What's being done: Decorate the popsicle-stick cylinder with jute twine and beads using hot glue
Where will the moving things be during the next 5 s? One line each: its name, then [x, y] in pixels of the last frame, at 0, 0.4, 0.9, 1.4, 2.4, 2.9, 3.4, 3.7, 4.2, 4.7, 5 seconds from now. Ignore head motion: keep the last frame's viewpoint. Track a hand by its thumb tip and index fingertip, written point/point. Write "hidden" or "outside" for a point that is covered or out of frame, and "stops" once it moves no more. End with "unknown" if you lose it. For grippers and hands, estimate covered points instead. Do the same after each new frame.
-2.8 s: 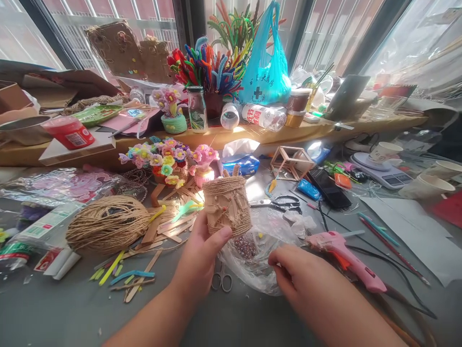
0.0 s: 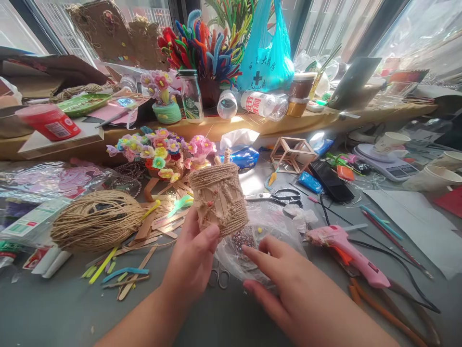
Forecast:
twine-wrapped popsicle-stick cylinder: [219, 199] [219, 198] [220, 201] [222, 200] [207, 192] [211, 199] [219, 206] stops
pink hot glue gun: [344, 248] [344, 248] [344, 248] [344, 248] [338, 244] [391, 241] [350, 275] [327, 278] [322, 282] [322, 278] [322, 277]
clear plastic bag of beads: [254, 243] [256, 249] [257, 248] [256, 249] [250, 271] stops
left hand: [217, 220]/[217, 198] [217, 220]/[218, 200] [218, 221]/[219, 199] [218, 220]/[219, 197] [203, 215]/[208, 191] [213, 222]/[213, 200] [234, 239]/[217, 201] [236, 241]/[216, 198] [237, 245]/[215, 196] stops
right hand: [250, 285]/[239, 271] [230, 339]/[221, 289] [232, 316]/[226, 288] [235, 322]/[232, 305] [346, 257]/[340, 252] [376, 260]/[357, 241] [310, 282]/[289, 239] [292, 280]/[266, 241] [284, 285]/[259, 245] [285, 279]/[263, 241] [285, 277]/[264, 240]

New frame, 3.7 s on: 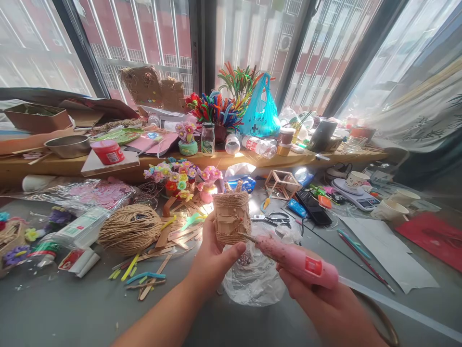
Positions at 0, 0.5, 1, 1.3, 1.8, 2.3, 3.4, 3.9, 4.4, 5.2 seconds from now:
twine-wrapped popsicle-stick cylinder: [232, 218] [233, 218] [233, 218] [233, 219] [233, 219] [234, 219] [229, 216] [215, 207] [216, 206] [220, 208]
pink hot glue gun: [301, 263] [297, 263] [297, 262] [298, 261] [297, 263] [298, 265] [333, 253] [343, 267] [338, 264] [327, 257]
left hand: [244, 241]/[228, 213] [245, 243]/[227, 211] [245, 244]/[227, 211] [244, 245]/[227, 212] [245, 245]/[227, 212] [245, 245]/[228, 212] [240, 238]/[225, 211] [223, 221]/[213, 206] [225, 222]/[216, 207] [229, 224]/[219, 210]
right hand: [280, 266]/[264, 242] [276, 268]/[259, 245] [276, 267]/[262, 243] [277, 267]/[263, 243] [276, 269]/[260, 245] [277, 269]/[260, 247] [306, 258]/[301, 260] [333, 266]/[333, 273] unknown

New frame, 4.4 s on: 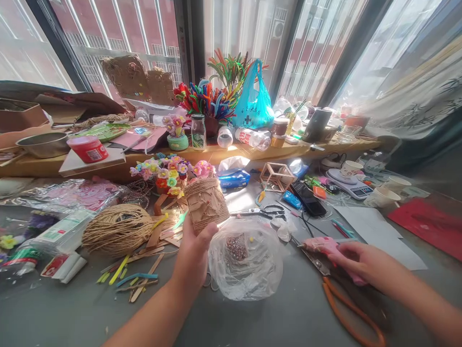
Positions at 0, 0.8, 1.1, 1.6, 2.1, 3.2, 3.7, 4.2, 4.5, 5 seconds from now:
twine-wrapped popsicle-stick cylinder: [206, 203] [211, 205] [211, 206] [212, 206] [212, 206] [219, 211] [224, 214] [224, 216] stops
pink hot glue gun: [332, 255] [322, 251] stops
left hand: [215, 219]/[206, 204] [220, 221]/[211, 207] [222, 222]/[211, 207] [220, 222]/[210, 208] [222, 222]/[212, 208] [234, 231]/[205, 206] [239, 236]/[211, 207] [242, 236]/[214, 208] [241, 236]/[214, 208] [242, 241]/[216, 207]

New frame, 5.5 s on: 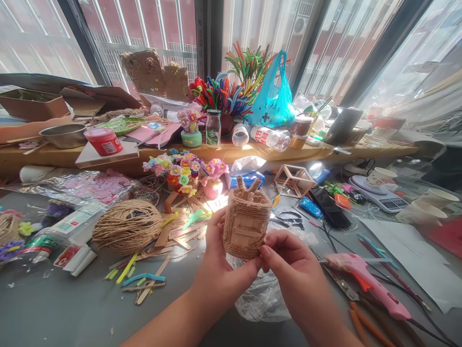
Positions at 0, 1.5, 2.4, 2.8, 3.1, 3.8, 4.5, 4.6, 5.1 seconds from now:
twine-wrapped popsicle-stick cylinder: [247, 224] [246, 223] [236, 219] [237, 216] [240, 218] [236, 217] [231, 210] [231, 211] [241, 215]
left hand: [264, 256]/[234, 210] [263, 254]/[235, 210] [248, 241]/[227, 209] [245, 241]/[226, 206] [243, 246]/[230, 207] [246, 243]/[225, 206] [237, 231]/[225, 206] [237, 232]/[226, 208] [249, 239]/[235, 209]
right hand: [261, 245]/[265, 251] [263, 255]/[263, 255] [260, 261]/[264, 272] [271, 254]/[264, 253] [261, 264]/[256, 237] [266, 267]/[260, 251] [273, 261]/[255, 260] [271, 267]/[250, 266] [368, 277]/[369, 265]

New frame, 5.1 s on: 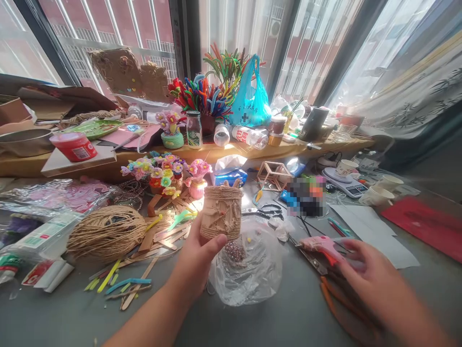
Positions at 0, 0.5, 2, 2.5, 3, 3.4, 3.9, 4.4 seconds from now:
twine-wrapped popsicle-stick cylinder: [222, 212] [222, 215] [228, 221] stops
pink hot glue gun: [327, 251] [361, 243] [295, 241] [297, 241] stops
left hand: [227, 233]/[217, 207] [230, 239]/[219, 207] [240, 248]/[225, 206] stops
right hand: [334, 255]/[336, 245] [345, 248]/[338, 244] [273, 247]/[260, 226] stops

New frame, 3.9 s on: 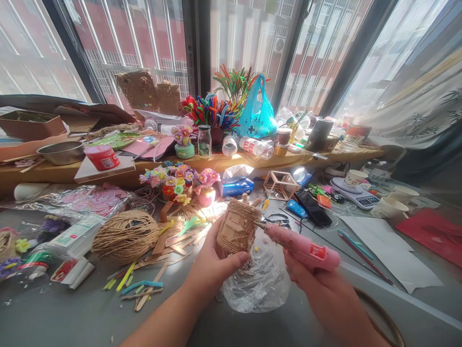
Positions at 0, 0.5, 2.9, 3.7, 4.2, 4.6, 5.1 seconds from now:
twine-wrapped popsicle-stick cylinder: [238, 227] [239, 227] [224, 216] [220, 214] [216, 213] [220, 215] [222, 216]
pink hot glue gun: [305, 248] [306, 250] hidden hidden [346, 270] stops
left hand: [250, 255]/[235, 213] [249, 254]/[235, 213] [230, 236]/[221, 212] [233, 234]/[219, 212] [228, 229]/[217, 213] [233, 232]/[220, 215] [233, 232]/[220, 215]

